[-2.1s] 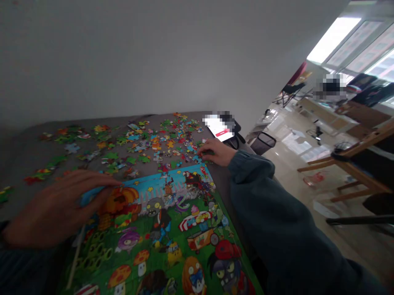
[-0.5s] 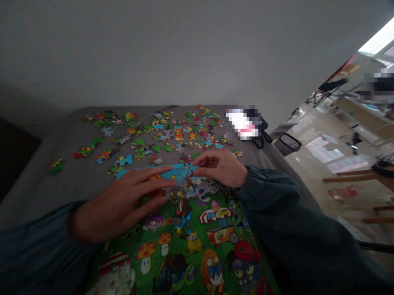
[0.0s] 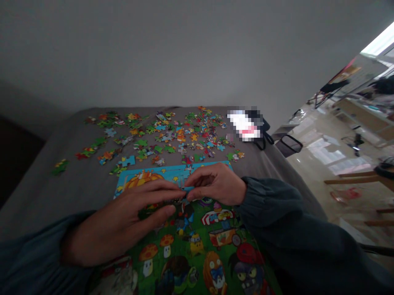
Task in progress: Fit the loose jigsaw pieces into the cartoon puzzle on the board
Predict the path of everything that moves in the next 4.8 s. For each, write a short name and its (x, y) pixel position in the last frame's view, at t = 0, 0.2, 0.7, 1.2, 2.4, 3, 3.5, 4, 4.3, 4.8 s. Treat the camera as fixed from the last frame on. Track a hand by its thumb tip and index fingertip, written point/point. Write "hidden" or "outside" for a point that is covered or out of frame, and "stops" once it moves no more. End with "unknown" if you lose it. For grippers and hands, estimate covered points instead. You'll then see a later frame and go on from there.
light blue jigsaw piece: (188, 189) (187, 191) (177, 176) (191, 192) (196, 166) (200, 166) (198, 167) (198, 161) (221, 137) (211, 143)
left hand: (176, 208)/(190, 191) (176, 211)/(191, 198) (169, 195)/(177, 188) (177, 208)/(189, 194) (170, 202)/(180, 189) (170, 202)/(180, 190) (170, 201)/(180, 190) (169, 198)/(174, 189) (160, 194)/(165, 180) (160, 188)/(167, 182)
right hand: (186, 201)/(185, 190) (184, 206)/(182, 194) (220, 156)/(220, 154) (192, 190)/(192, 189) (199, 176)/(194, 173) (200, 181)/(203, 178) (198, 181)/(201, 181) (201, 171)/(195, 169) (223, 140)/(217, 134) (215, 146)/(206, 138)

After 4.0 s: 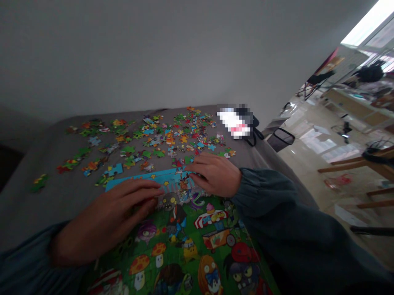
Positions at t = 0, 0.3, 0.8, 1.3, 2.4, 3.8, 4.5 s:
light blue jigsaw piece: (188, 164) (211, 137) (202, 143) (203, 143) hidden (214, 149) (214, 149)
left hand: (157, 206)/(164, 196) (149, 203)/(155, 187) (148, 197)/(157, 189) (146, 196)/(156, 188) (145, 197)/(155, 188) (139, 198)/(152, 187) (143, 197)/(154, 188)
right hand: (191, 174)/(186, 172) (213, 140)/(206, 134) (206, 147)/(197, 139) (207, 145)/(198, 137) (210, 168)/(216, 164) (234, 123)/(230, 118) (223, 157)/(220, 154)

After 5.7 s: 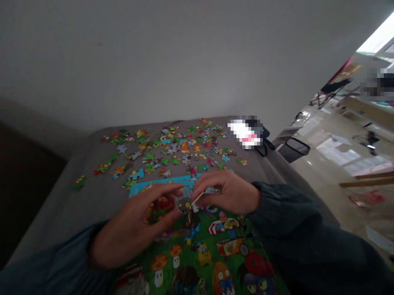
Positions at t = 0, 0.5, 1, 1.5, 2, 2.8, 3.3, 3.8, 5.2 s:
pink, white and green jigsaw piece: (197, 198) (186, 203) (187, 199) (184, 194) (187, 192) (185, 205) (177, 193) (187, 200) (194, 186)
green jigsaw piece: hidden hidden (175, 201) (171, 197) (172, 191) (185, 193) (192, 186) (178, 198) (152, 160)
left hand: (179, 211)/(182, 188) (183, 210)/(178, 217) (183, 205)/(172, 216) (180, 204)/(171, 213) (175, 197)/(171, 209) (189, 216)/(184, 205) (180, 198)/(177, 195) (185, 204)/(179, 209) (152, 165)/(149, 158)
right hand: (195, 203)/(192, 203) (186, 216)/(182, 205) (187, 202)/(183, 192) (189, 200)/(185, 189) (192, 196)/(186, 184) (184, 212)/(187, 204) (190, 200)/(190, 178) (185, 205)/(195, 193) (191, 193)/(191, 185)

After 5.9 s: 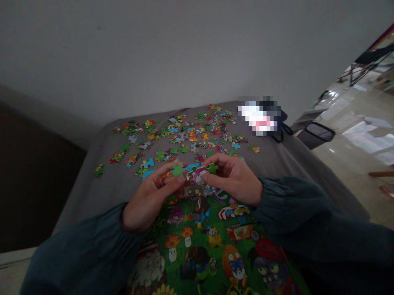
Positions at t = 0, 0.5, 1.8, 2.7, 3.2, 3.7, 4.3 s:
pink, white and green jigsaw piece: (202, 174) (202, 173) (205, 200) (201, 200) (196, 195) outside outside
green jigsaw piece: (178, 170) (179, 178) (188, 200) (186, 196) (184, 194) outside hidden
left hand: (191, 177)/(187, 166) (193, 181)/(188, 186) (197, 205)/(196, 203) (193, 206)/(192, 203) (180, 201)/(184, 195) outside outside
right hand: (199, 177)/(202, 171) (199, 178)/(204, 171) (201, 204)/(185, 185) (201, 199)/(187, 191) (203, 182)/(198, 161) (216, 158)/(207, 157) (218, 159)/(209, 158)

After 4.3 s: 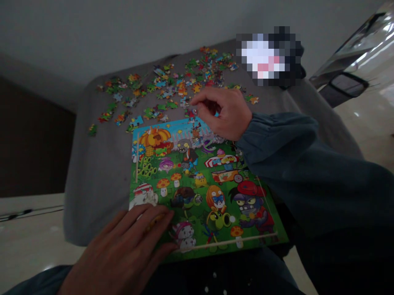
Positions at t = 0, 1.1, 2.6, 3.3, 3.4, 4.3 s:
left hand: (170, 244)/(176, 221) (141, 241)/(163, 224) (129, 99)/(131, 80) (136, 100)/(136, 93) unknown
right hand: (199, 106)/(191, 108) (198, 112)/(189, 113) (195, 114)/(188, 116) (194, 117)/(187, 120) stops

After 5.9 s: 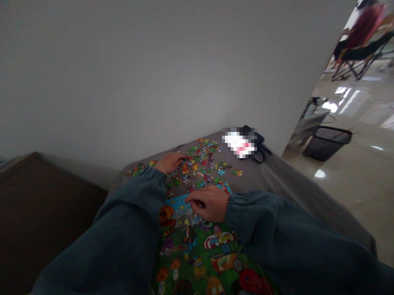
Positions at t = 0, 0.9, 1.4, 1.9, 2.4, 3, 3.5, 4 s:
grey patterned jigsaw piece: hidden hidden hidden hidden hidden (205, 149) (199, 152) (174, 217)
left hand: (187, 162)/(187, 157) (184, 163)/(183, 159) (147, 180)/(147, 171) (151, 187)/(156, 184) (153, 187)/(159, 184) (153, 188)/(159, 184) (154, 189)/(160, 184) (176, 229)/(180, 213)
right hand: (191, 204)/(185, 203) (191, 203)/(184, 202) (212, 169)/(206, 167) (207, 152)/(205, 147) (205, 154)/(205, 146) (199, 152)/(205, 152) (190, 153)/(195, 149) (169, 226)/(180, 218)

